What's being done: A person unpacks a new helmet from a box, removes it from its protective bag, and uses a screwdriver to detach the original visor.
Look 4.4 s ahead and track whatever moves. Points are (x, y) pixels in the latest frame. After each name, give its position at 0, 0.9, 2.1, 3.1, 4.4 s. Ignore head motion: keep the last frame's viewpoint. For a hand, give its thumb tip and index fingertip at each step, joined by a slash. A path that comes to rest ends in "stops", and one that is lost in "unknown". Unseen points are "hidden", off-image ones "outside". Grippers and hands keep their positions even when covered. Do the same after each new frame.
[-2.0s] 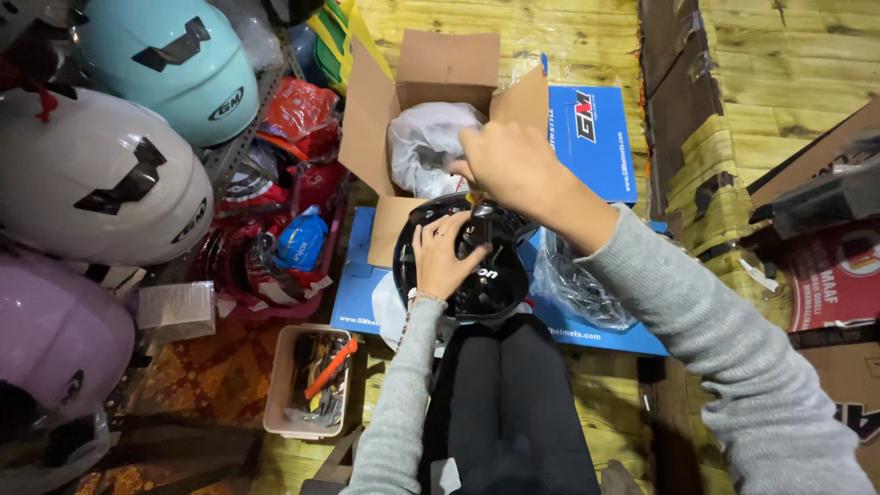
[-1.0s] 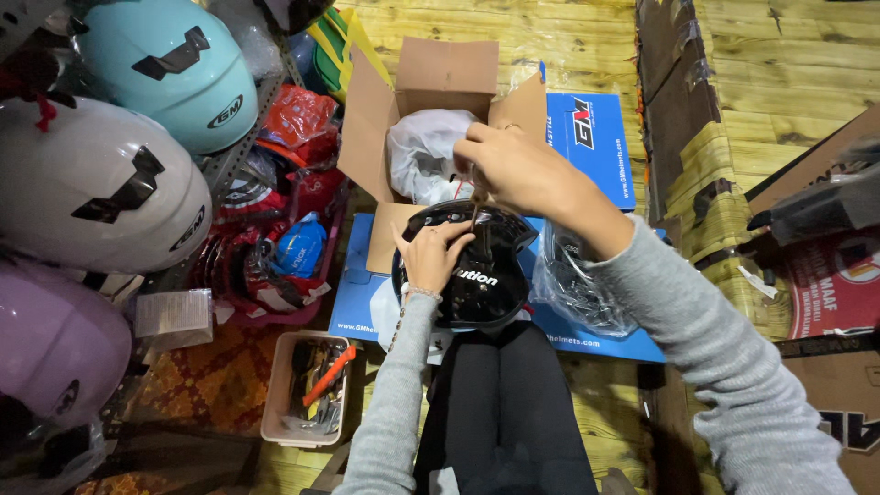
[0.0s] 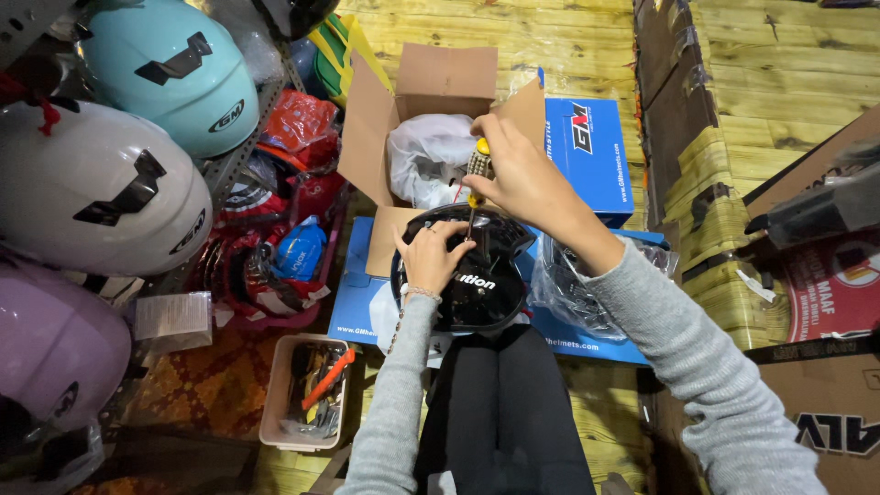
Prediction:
yellow-handled screwdriver: (477, 176) (543, 177) (514, 251) stops
small black helmet side cover: (473, 253) (473, 253) (477, 248) (479, 246) (476, 228)
left hand: (477, 248)/(472, 235) (472, 240)/(461, 238) (496, 271)/(447, 234) (504, 277)/(453, 229) (492, 260)/(467, 209)
right hand: (470, 191)/(474, 143) (515, 188)/(516, 162) (488, 280)/(491, 233) (496, 262)/(492, 228) (500, 272)/(504, 216)

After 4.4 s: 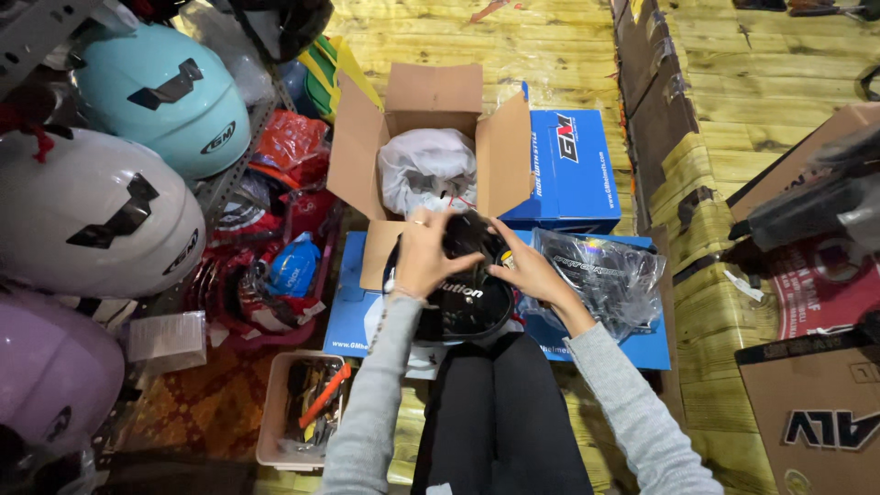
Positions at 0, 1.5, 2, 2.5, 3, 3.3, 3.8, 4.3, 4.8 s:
yellow-handled screwdriver: (507, 258) (534, 236) (599, 238) (651, 281) (687, 286) (675, 258) (656, 212) (724, 157) (641, 184)
dark tinted visor: (600, 282) (600, 282) (600, 282) (586, 282) (599, 271) (602, 256) (616, 220) (634, 171) (600, 226)
small black helmet side cover: (463, 235) (354, 323) stops
clear plastic bag: (600, 283) (600, 283) (600, 283) (580, 288) (594, 284) (595, 283) (597, 292) stops
left hand: (481, 266)/(454, 216) (479, 280)/(431, 248) (478, 280)/(430, 248) (477, 279)/(431, 250) (478, 280)/(431, 250) (478, 281)/(431, 250) (478, 282)/(425, 249) (473, 281)/(415, 249) (464, 282)/(407, 248)
right hand: (490, 278)/(492, 222) (514, 242)/(513, 228) (590, 238)/(591, 240) (582, 272)/(585, 266) (589, 251)/(610, 258) (594, 239)/(608, 246) (617, 219)/(635, 220) (682, 149)/(683, 172) (609, 170)/(606, 184)

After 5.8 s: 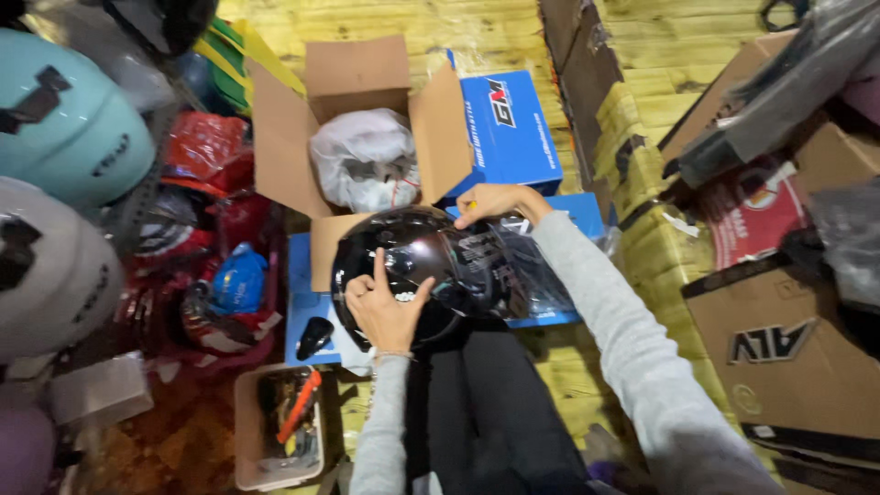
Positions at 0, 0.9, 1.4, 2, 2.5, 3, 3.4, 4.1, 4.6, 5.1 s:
yellow-handled screwdriver: (466, 208) (482, 210) (481, 212) hidden hidden hidden (448, 223) hidden hidden hidden
small black helmet side cover: (314, 337) (314, 337) (314, 337) (314, 337) (309, 330) (315, 330) (328, 263) (387, 241) (406, 245) (406, 245)
left hand: (438, 287)/(381, 255) (440, 281)/(396, 255) (441, 282)/(396, 253) (442, 283)/(397, 254) (330, 313)/(291, 314) (332, 329)/(299, 331) (320, 270)/(326, 269) (411, 246)/(373, 227) (442, 282)/(388, 262) (442, 282)/(391, 264)
right hand: (442, 242)/(459, 231) (453, 243)/(466, 238) (448, 239)/(460, 236) (422, 257)/(419, 219) (424, 257)/(420, 221) (425, 258)/(421, 219) (424, 258)/(414, 219) (438, 255)/(412, 250) (433, 246)/(402, 237) (429, 248)/(400, 241)

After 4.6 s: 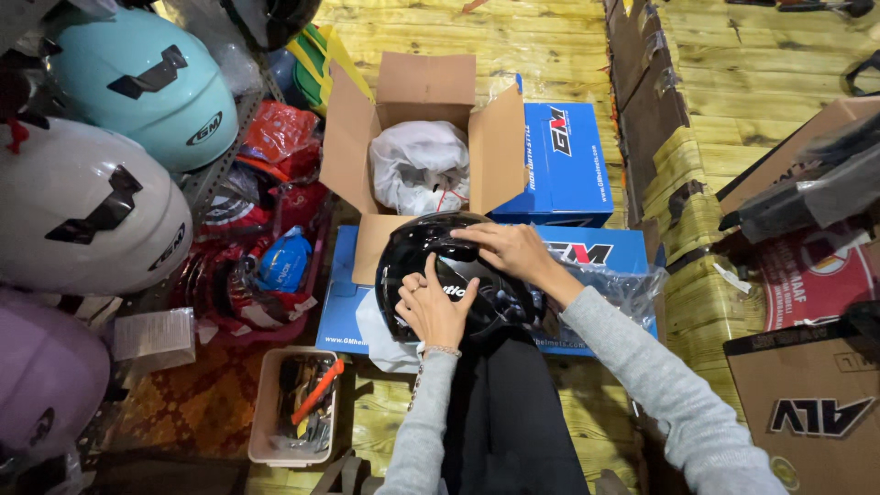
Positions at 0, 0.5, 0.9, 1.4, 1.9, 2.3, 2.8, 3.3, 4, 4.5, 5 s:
yellow-handled screwdriver: hidden hidden hidden hidden hidden (529, 246) (531, 257) (530, 259) (574, 231) (491, 262) (486, 272)
small black helmet side cover: (454, 249) (453, 249) (451, 249) (449, 255) (452, 253) (452, 253) (457, 273) (459, 274) (454, 272) (452, 274) (448, 274)
left hand: (482, 291)/(433, 263) (481, 291)/(435, 266) (481, 292)/(435, 265) (479, 292)/(424, 257) (476, 274)/(432, 239) (475, 276)/(429, 242) (484, 303)/(432, 266) (484, 309)/(432, 267) (478, 305)/(426, 265) stops
right hand: (479, 254)/(452, 241) (475, 255)/(449, 244) (472, 252)/(449, 240) (477, 264)/(451, 258) (488, 266)/(457, 248) (501, 275)/(496, 243) (505, 284)/(499, 263) (502, 286)/(495, 262) (558, 228)/(558, 246) (534, 234)/(521, 267) (462, 267)/(470, 295)

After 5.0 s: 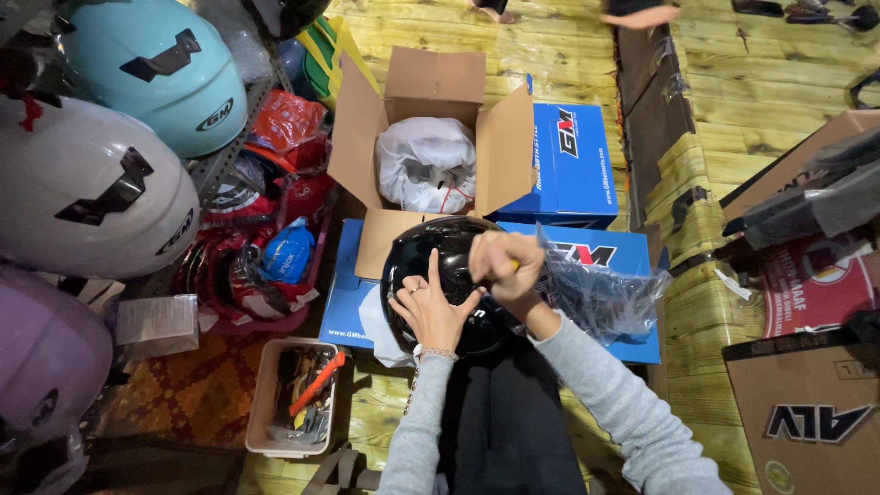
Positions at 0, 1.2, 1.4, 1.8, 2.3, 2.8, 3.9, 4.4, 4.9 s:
yellow-handled screwdriver: (506, 267) (463, 221) (459, 227) (482, 264) (474, 260) (475, 259) (475, 245) (462, 246) (458, 244)
dark tinted visor: (517, 300) (519, 269) (523, 273) (524, 287) (524, 281) (526, 277) (518, 286) stops
left hand: (485, 303)/(434, 259) (482, 297)/(429, 257) (480, 301)/(431, 256) (483, 297)/(433, 253) (432, 257)/(428, 230) (448, 240)/(447, 211) (484, 284)/(437, 244) stops
right hand: (483, 261)/(488, 289) (441, 212)/(449, 245) (439, 212)/(439, 239) (461, 276)/(461, 271) (457, 270)/(451, 257) (449, 268)/(448, 253) (456, 257)/(449, 249) (444, 266)/(453, 260) (441, 261)/(450, 254)

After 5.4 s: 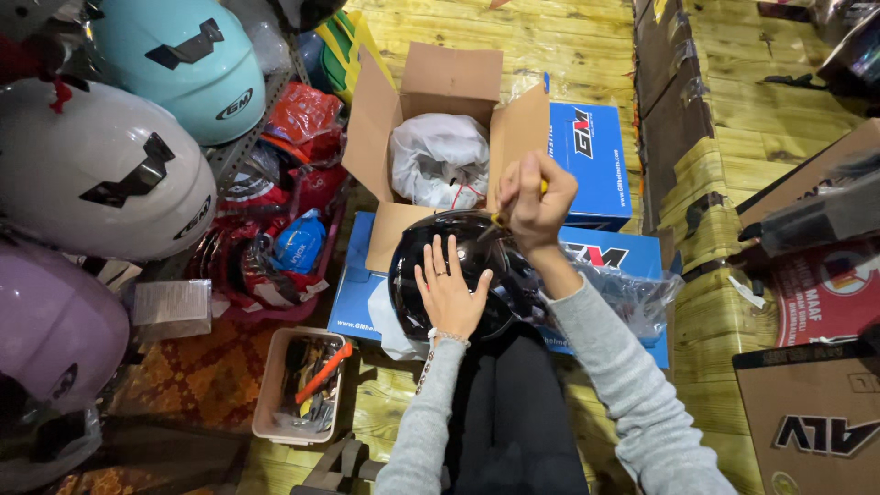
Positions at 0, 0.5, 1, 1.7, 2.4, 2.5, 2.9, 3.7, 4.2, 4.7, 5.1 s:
yellow-handled screwdriver: (512, 208) (490, 222) (457, 232) (457, 226) (467, 233) (472, 240) (464, 236) (458, 220) (462, 219) (459, 223) (457, 235)
right hand: (525, 162)/(510, 204) (503, 182)/(486, 221) (460, 238)/(445, 212) (445, 238)/(472, 220) (459, 249)/(467, 213) (480, 233)/(465, 237) (472, 248)/(457, 222) (430, 234)/(481, 221) (436, 242)/(491, 218) (450, 246)/(475, 221) (465, 250)/(464, 234)

